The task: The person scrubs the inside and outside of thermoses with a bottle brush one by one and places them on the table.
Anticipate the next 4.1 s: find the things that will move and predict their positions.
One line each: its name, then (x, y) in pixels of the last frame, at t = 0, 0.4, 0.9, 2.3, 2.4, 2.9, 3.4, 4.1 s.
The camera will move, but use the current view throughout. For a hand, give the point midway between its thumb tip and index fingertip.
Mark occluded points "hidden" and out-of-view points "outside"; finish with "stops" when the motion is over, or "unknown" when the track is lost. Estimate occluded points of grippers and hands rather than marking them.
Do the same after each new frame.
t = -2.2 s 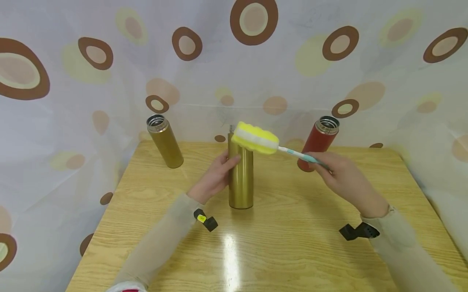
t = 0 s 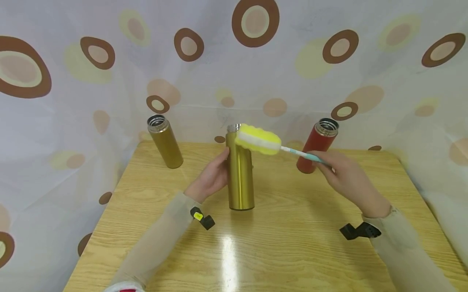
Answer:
gold thermos: (240, 168) (239, 165) (233, 160) (241, 173) (240, 173) (235, 162) (231, 158) (206, 146)
bottle brush with yellow sponge and teal handle: (301, 153) (295, 162) (294, 187) (297, 157) (296, 163) (295, 185) (299, 190) (307, 184)
left hand: (242, 147) (240, 145) (235, 143) (240, 148) (240, 147) (234, 142) (229, 141) (211, 138)
right hand: (313, 161) (307, 168) (307, 187) (310, 164) (308, 167) (308, 184) (312, 187) (324, 189)

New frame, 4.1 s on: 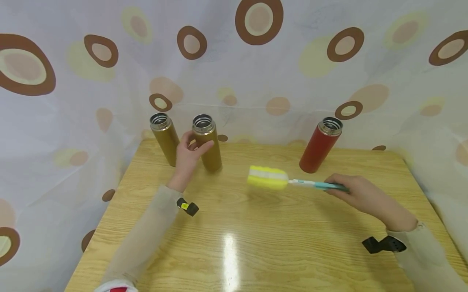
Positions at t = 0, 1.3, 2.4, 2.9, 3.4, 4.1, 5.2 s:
gold thermos: (208, 144) (197, 141) stops
red thermos: (320, 146) (320, 146) (320, 146) (320, 146) (320, 146) (320, 146) (305, 151)
bottle brush with yellow sponge and teal handle: (310, 183) (313, 185) (337, 177) (364, 179) (388, 182) (397, 188) hidden
left hand: (213, 136) (202, 134) (240, 158) (273, 143) (300, 142) (326, 142) (311, 146)
right hand: (327, 189) (336, 192) (372, 180) (404, 174) (433, 175) (446, 176) unknown

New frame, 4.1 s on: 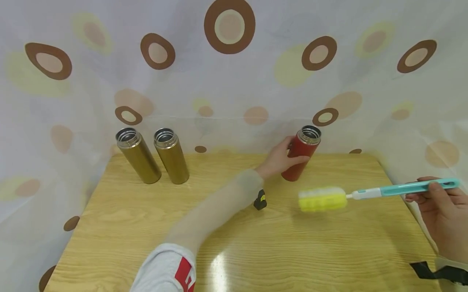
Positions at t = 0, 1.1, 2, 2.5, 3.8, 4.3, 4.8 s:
red thermos: (301, 154) (286, 160) (252, 190) (247, 196) stops
bottle brush with yellow sponge and teal handle: (376, 193) hidden (362, 181) (352, 170) (325, 149) (306, 142) (281, 141)
left hand: (306, 148) (291, 154) (259, 181) (253, 187) stops

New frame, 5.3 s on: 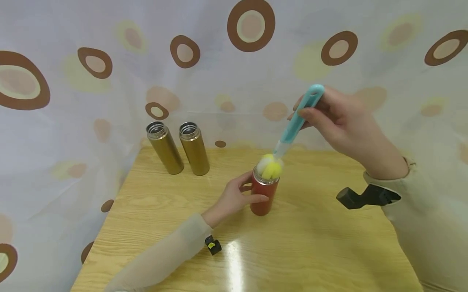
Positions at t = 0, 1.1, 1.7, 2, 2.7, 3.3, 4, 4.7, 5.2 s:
red thermos: (264, 189) (264, 189) (264, 189) (264, 187) (257, 178) stops
bottle brush with yellow sponge and teal handle: (287, 138) (269, 168) (268, 171) (271, 169) (280, 164) (284, 162) (285, 164) (276, 169) (277, 170)
left hand: (269, 181) (270, 182) (270, 182) (269, 181) (265, 177) stops
right hand: (300, 116) (276, 153) (273, 160) (277, 153) (313, 139) (319, 140) (322, 145) (313, 152) (315, 153)

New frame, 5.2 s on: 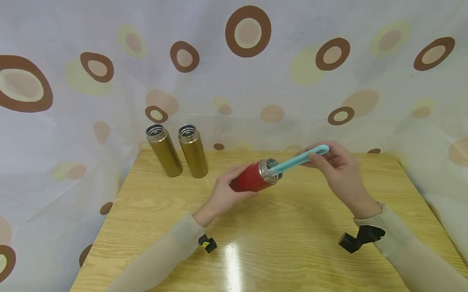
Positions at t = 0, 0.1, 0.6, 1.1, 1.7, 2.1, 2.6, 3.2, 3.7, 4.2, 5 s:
bottle brush with yellow sponge and teal handle: (273, 170) (276, 169) (286, 164) (272, 172) (283, 166) (282, 166) (269, 171) (289, 161) (276, 170) (284, 165) (293, 158)
right hand: (310, 154) (314, 151) (324, 146) (305, 159) (321, 147) (320, 148) (302, 158) (326, 140) (298, 159) (307, 152) (319, 144)

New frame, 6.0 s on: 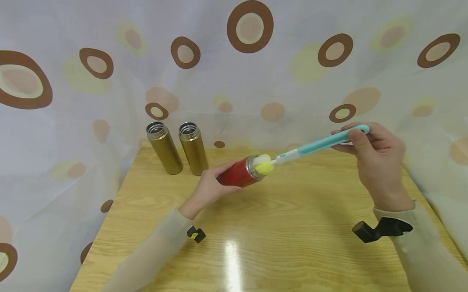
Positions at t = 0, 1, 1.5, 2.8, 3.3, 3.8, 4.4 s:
red thermos: (241, 173) (234, 173) (229, 171) (234, 168) (242, 174) (239, 170) (234, 164)
bottle brush with yellow sponge and teal handle: (299, 152) (307, 147) (329, 138) (322, 152) (322, 136) (329, 137) (326, 150)
left hand: (247, 173) (241, 173) (237, 171) (241, 169) (248, 174) (246, 171) (242, 165)
right hand: (345, 131) (361, 126) (382, 116) (376, 126) (382, 119) (387, 121) (381, 127)

